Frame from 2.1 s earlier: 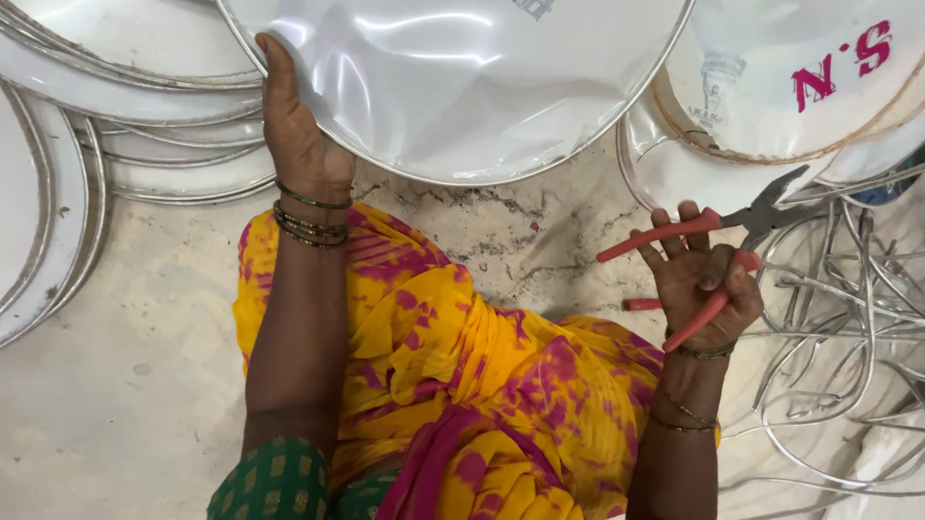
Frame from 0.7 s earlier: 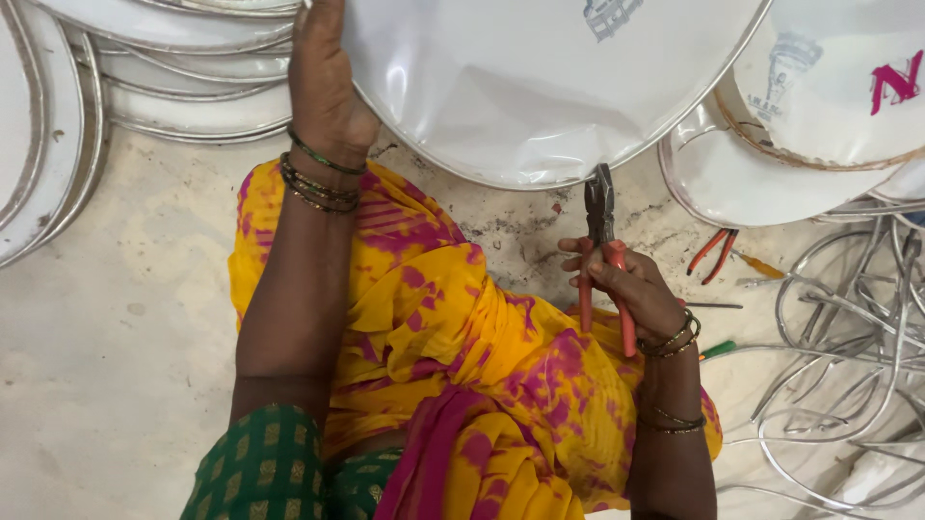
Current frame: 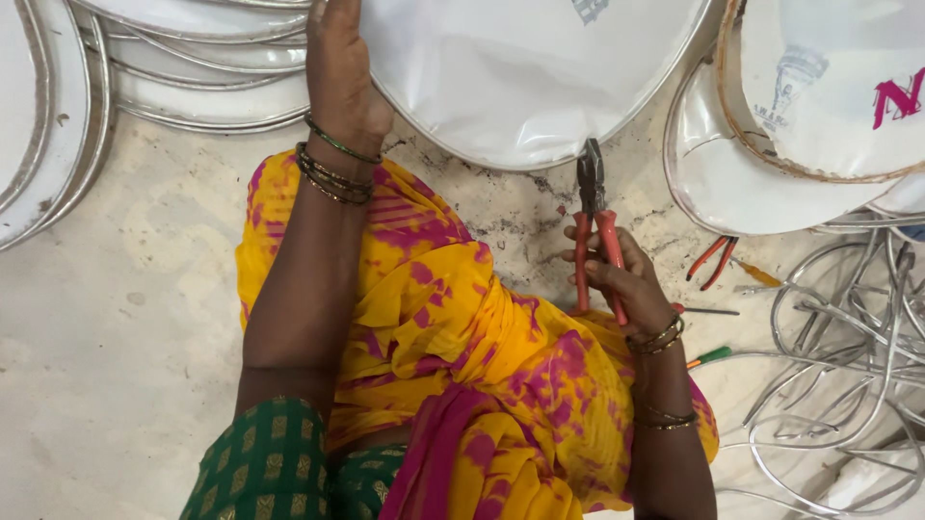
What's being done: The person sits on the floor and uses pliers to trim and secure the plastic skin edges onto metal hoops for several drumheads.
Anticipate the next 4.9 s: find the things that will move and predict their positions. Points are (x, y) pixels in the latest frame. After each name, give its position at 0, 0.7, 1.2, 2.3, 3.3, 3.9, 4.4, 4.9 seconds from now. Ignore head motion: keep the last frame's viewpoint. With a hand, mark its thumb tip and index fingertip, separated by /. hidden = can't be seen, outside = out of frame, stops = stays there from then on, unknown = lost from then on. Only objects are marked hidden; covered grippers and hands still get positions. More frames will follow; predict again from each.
white drumhead with metal rim and small black stamp: (520, 51) (520, 46) (503, 1) hidden outside (890, 272) outside outside
large red-handled pliers: (596, 217) (585, 215) (600, 198) (632, 167) (696, 208) (655, 186) (632, 173) (740, 194)
right hand: (590, 265)/(585, 233) (572, 263)/(571, 224) (578, 232)/(585, 216) (607, 207)/(610, 204) (647, 231)/(656, 215) (602, 184)/(599, 197) (606, 191)/(606, 212) (672, 242)/(670, 225)

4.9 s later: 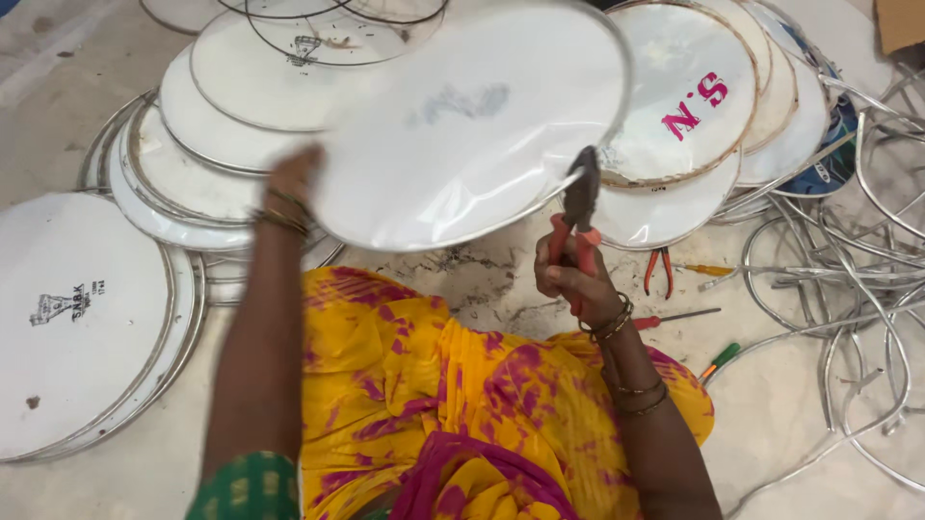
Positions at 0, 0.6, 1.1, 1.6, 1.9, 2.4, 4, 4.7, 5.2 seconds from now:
white drumhead with metal rim and small black stamp: (470, 123) (497, 138) (427, 98) (633, 268) (503, 121) (467, 153) (635, 272) (492, 143) (542, 168)
large red-handled pliers: (577, 221) (594, 227) (527, 243) (522, 252) (519, 257) (564, 228) hidden (608, 220) (636, 218)
left hand: (319, 146)/(321, 155) (347, 170)/(359, 176) (294, 50)/(293, 39) (652, 405)/(695, 387) (454, 96)/(429, 93) (336, 184)/(340, 186) (659, 410)/(705, 387) (348, 182)/(345, 162) (397, 189)/(417, 191)
right hand: (550, 274)/(546, 263) (552, 272)/(552, 261) (518, 273)/(519, 274) (516, 280)/(521, 289) (514, 280)/(520, 293) (548, 278)/(541, 243) (530, 284)/(534, 292) (586, 268)/(571, 251) (601, 267)/(587, 248)

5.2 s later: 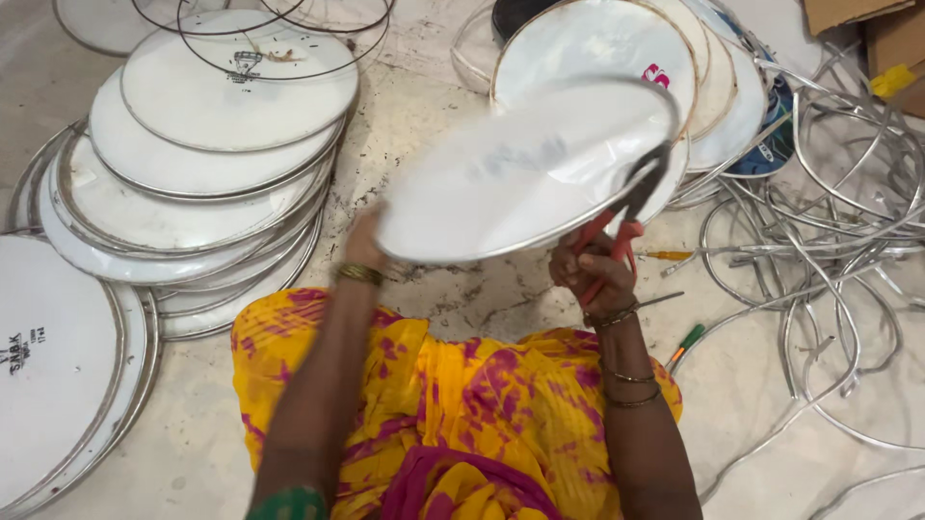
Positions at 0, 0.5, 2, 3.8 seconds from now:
white drumhead with metal rim and small black stamp: (528, 170) (389, 98) (535, 202) (385, 84)
large red-handled pliers: (619, 214) (538, 228) (585, 210) (532, 226)
left hand: (385, 194)/(405, 196) (237, 22)/outside (443, 270)/(451, 271) (214, 19)/outside
right hand: (587, 263)/(573, 245) (529, 263)/(524, 243) (557, 267)/(544, 243) (524, 266)/(524, 264)

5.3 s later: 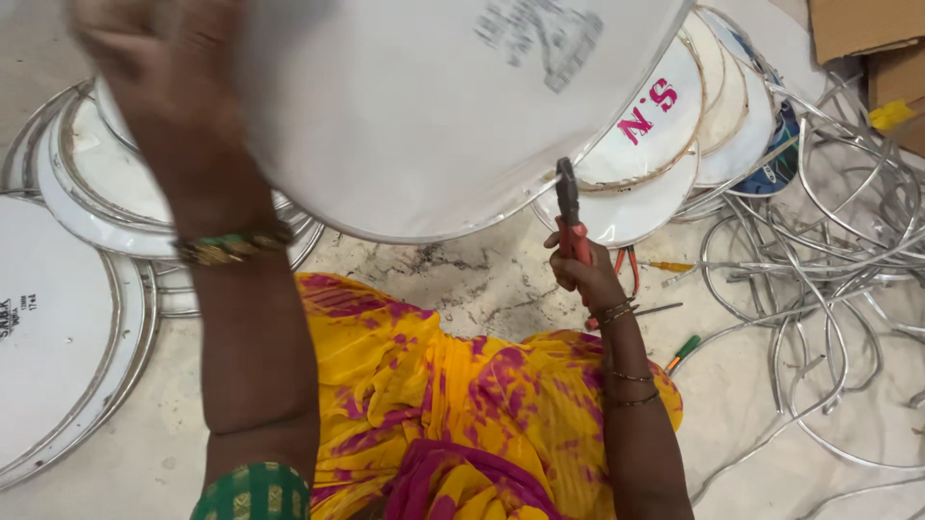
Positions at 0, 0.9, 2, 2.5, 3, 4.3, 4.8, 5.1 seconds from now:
white drumhead with metal rim and small black stamp: (448, 87) (513, 91) (450, 142) (614, 215) (567, 112) (540, 171) (487, 165) (434, 209)
large red-handled pliers: (571, 224) (526, 229) (577, 240) (548, 240) (527, 239) (580, 225) (569, 288) (601, 249)
left hand: outside (395, 50)/outside (285, 149)/(309, 148) (585, 299)/(626, 254) (488, 170)/(478, 133) (428, 123)/(415, 53) (468, 268)/(472, 201) (499, 234)/(455, 196)
right hand: (555, 261)/(550, 242) (519, 266)/(519, 264) (555, 280)/(545, 254) (526, 287)/(526, 301) (524, 269)/(524, 270) (576, 279)/(555, 249) (609, 313)/(567, 264) (635, 271)/(622, 232)

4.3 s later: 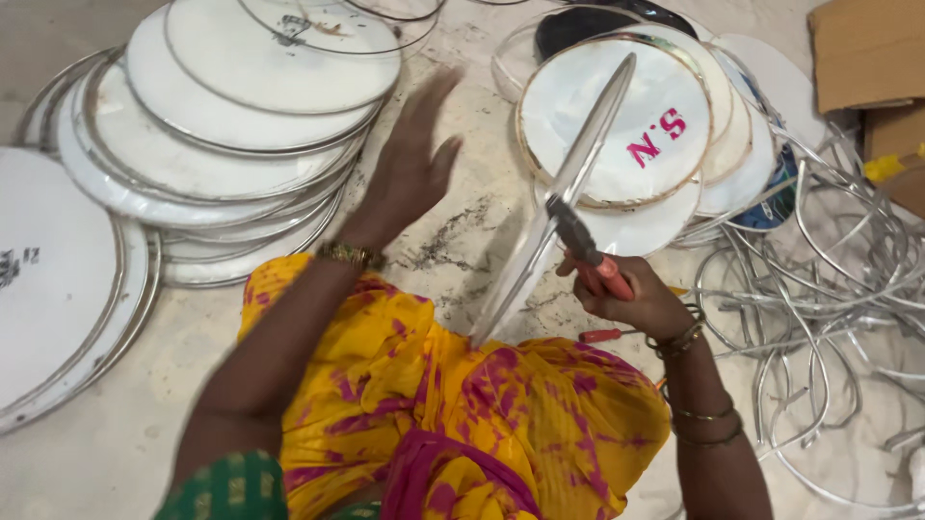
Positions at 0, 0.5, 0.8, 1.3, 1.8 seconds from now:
white drumhead with metal rim and small black stamp: (556, 199) (512, 187) (455, 225) stops
large red-handled pliers: (590, 254) (576, 312) (610, 278) (613, 228) (616, 208)
left hand: (455, 144)/(452, 79) (484, 283)/(494, 220) (514, 254)/(476, 214) (521, 201)/(473, 188) (522, 191)/(477, 183)
right hand: (583, 305)/(564, 275) (613, 340)/(576, 289) (642, 301)/(631, 264) (680, 244)/(678, 185) (684, 236)/(694, 232)

